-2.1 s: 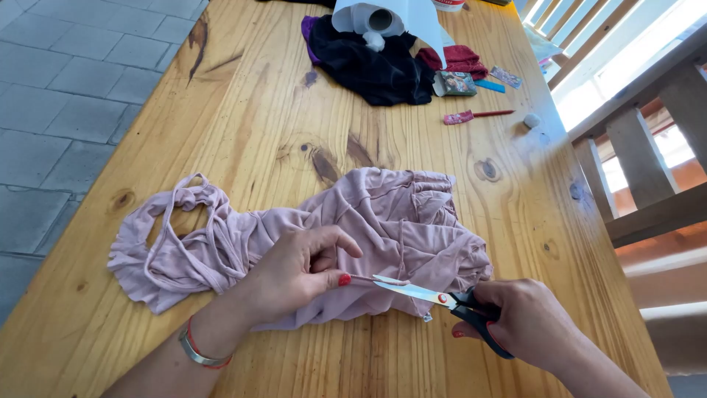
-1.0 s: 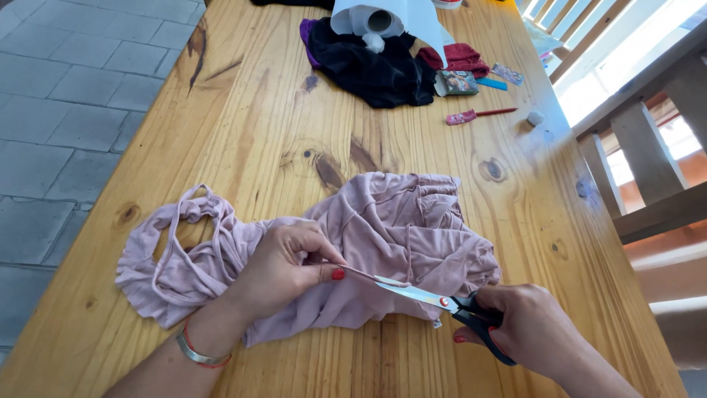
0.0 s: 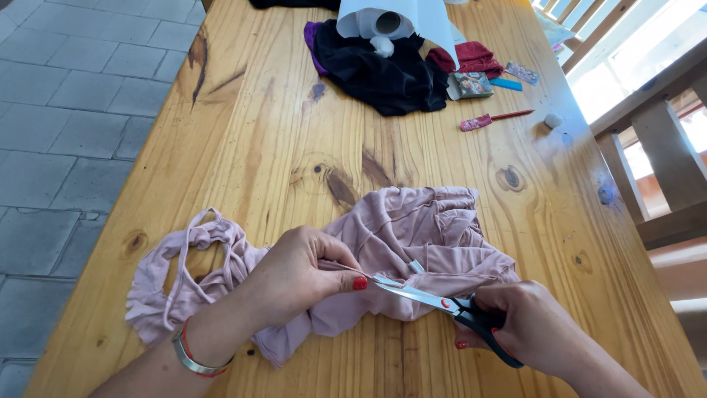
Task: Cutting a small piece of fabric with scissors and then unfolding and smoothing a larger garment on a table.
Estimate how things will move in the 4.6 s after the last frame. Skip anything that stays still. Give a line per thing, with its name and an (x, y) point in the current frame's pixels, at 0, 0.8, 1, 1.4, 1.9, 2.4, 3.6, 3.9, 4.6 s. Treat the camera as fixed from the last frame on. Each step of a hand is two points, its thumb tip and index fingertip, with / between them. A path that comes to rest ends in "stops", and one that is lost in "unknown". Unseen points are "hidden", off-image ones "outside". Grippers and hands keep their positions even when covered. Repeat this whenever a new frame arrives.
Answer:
black and red handled scissors: (450, 305) (452, 302) (447, 303) (436, 300) (451, 305) (454, 304) (479, 312) (477, 312) (467, 310)
pink garment: (348, 249) (353, 248) (356, 246) (354, 248) (350, 247) (349, 246) (368, 263) (370, 258) (372, 258)
left hand: (370, 284)/(366, 284) (397, 296)/(397, 288) (396, 302)/(398, 290) (404, 310)/(407, 296) (390, 298)/(389, 290) (397, 300)/(388, 299) (345, 288)/(351, 297) (376, 296)/(376, 284) (359, 283)/(370, 289)
right hand: (453, 342)/(494, 332) (457, 336)/(500, 327) (452, 343)/(494, 326) (441, 339)/(483, 318) (462, 338)/(502, 326) (466, 325)/(509, 321) (489, 349)/(537, 332) (484, 349)/(535, 333) (474, 343)/(518, 331)

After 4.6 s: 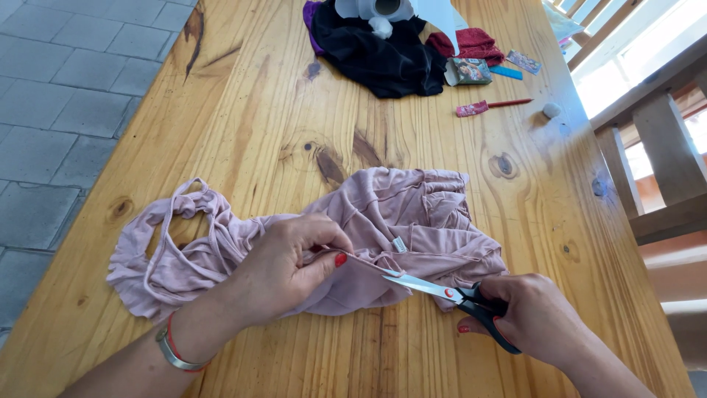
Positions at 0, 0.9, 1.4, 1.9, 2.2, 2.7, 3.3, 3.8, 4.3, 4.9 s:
black and red handled scissors: (452, 294) (436, 295) (435, 293) (448, 296) (448, 296) (450, 295) (449, 296) (451, 289) (453, 289) (449, 293)
pink garment: (353, 232) (331, 231) (329, 232) (335, 239) (334, 240) (336, 237) (338, 236) (322, 248) (333, 248) (341, 242)
left hand: (339, 257)/(350, 263) (387, 293)/(393, 282) (381, 289)/(382, 282) (314, 279)/(320, 275) (331, 281)/(330, 283) (324, 282)/(342, 283) (328, 286)/(341, 292) (358, 331)/(354, 317) (307, 275)/(313, 273) (336, 263)/(333, 267)
right hand: (457, 327)/(501, 317) (444, 327)/(487, 313) (440, 325)/(485, 311) (453, 330)/(484, 319) (454, 330)/(501, 316) (457, 329)/(505, 313) (457, 328)/(505, 314) (457, 323)/(496, 314) (460, 325)/(504, 314) (456, 329)/(501, 317)

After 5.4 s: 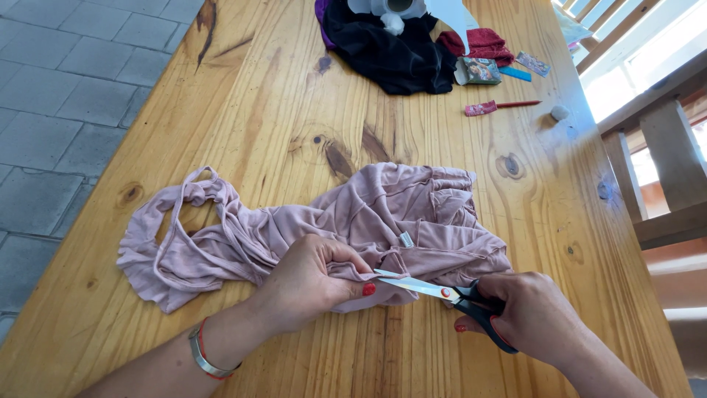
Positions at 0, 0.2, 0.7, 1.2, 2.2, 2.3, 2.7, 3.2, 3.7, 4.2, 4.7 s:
black and red handled scissors: (449, 293) (448, 294) (431, 291) (438, 292) (426, 289) (424, 289) (428, 290) (440, 292) (442, 292) (437, 292) (419, 290)
left hand: (379, 289)/(374, 279) (382, 285)/(383, 277) (385, 288)/(389, 274) (376, 286)/(374, 274) (380, 277)/(373, 275) (380, 278)/(376, 272) (374, 281)/(372, 271) (329, 268)/(331, 266) (354, 276)/(364, 256) (364, 281)/(368, 271) (371, 286)/(374, 273)
right hand: (455, 327)/(499, 316) (454, 326)/(496, 316) (435, 326)/(478, 307) (444, 325)/(489, 312) (432, 325)/(476, 310) (431, 325)/(474, 310) (433, 325)/(481, 310) (446, 324)/(488, 315) (447, 324)/(491, 314) (444, 324)/(488, 314) (424, 328)/(471, 306)

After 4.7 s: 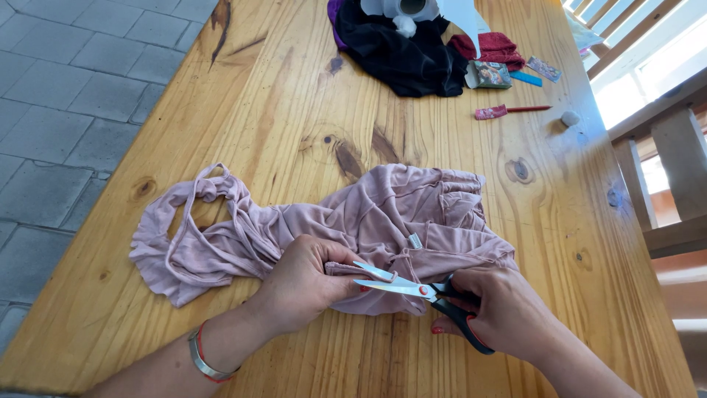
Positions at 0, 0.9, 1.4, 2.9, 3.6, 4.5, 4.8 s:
black and red handled scissors: (425, 292) (424, 291) (429, 290) (404, 290) (399, 289) (535, 237) (536, 235)
pink garment: (345, 227) (343, 227) (341, 227) (340, 232) (342, 232) (344, 251) (353, 235)
left hand: (379, 286)/(382, 274) (376, 280)/(378, 273) (366, 275)/(368, 272) (383, 295)/(387, 278) (378, 293)/(373, 296) (314, 268)/(303, 260) (362, 266)/(325, 261)
right hand: (429, 330)/(478, 310) (433, 325)/(475, 310) (431, 323)/(479, 313) (397, 327)/(446, 304) (393, 325)/(436, 312) (558, 271)/(566, 267) (346, 322)/(352, 258)

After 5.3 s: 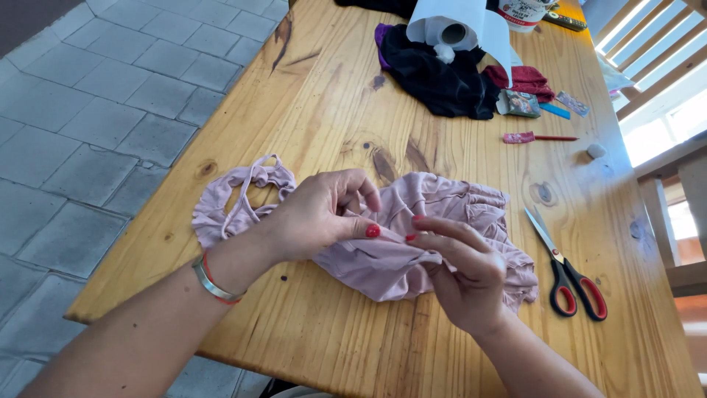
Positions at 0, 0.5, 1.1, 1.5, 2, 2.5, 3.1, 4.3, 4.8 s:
pink garment: (389, 238) (390, 234) (367, 245) (367, 246) (369, 236) (316, 194) (334, 189) (372, 208) (363, 180)
left hand: (380, 231)/(373, 214) (379, 186)/(370, 196) (270, 159)/(251, 133) (349, 203)/(345, 210) (395, 182)/(390, 174) (205, 47)/(206, 55) (296, 67)/(297, 82) (249, 123)/(258, 121) unknown
right hand: (427, 253)/(414, 242) (461, 271)/(455, 270) (450, 285)/(463, 291) (406, 275)/(413, 273) (380, 267)/(404, 239) (607, 218)/(608, 226) (431, 184)/(413, 158) (512, 197)/(509, 191) (640, 205)/(636, 196)

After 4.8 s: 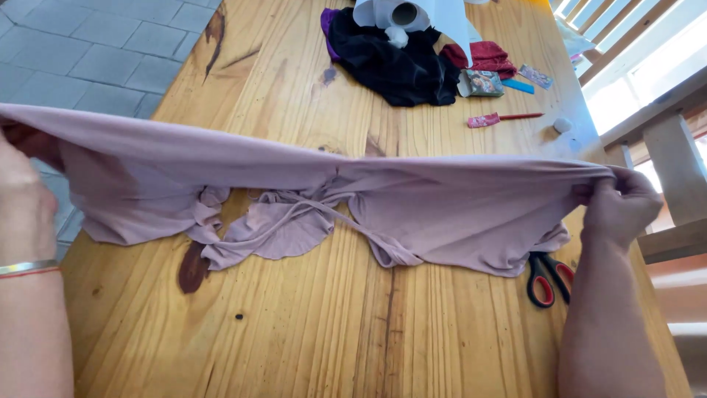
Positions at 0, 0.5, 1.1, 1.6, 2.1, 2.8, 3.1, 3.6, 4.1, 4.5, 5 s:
black and red handled scissors: (540, 265) (540, 265) (540, 265) (540, 265) (540, 265) (540, 265) (540, 265) (549, 303) (418, 311) (374, 268) (376, 258)
pink garment: (326, 182) (332, 192) (336, 171) (330, 202) (307, 189) (491, 208) (366, 229) (311, 233) (319, 242) (312, 240) (309, 238)
right hand: (607, 179)/(602, 171) (613, 206)/(611, 191) (463, 164)/(464, 164) (468, 189)/(483, 149) (546, 164)/(541, 137) (570, 72)/(596, 49) (551, 246)/(557, 250) (572, 345)/(589, 345) (477, 364)/(411, 357) (412, 321)/(381, 314) (393, 322)/(396, 322)

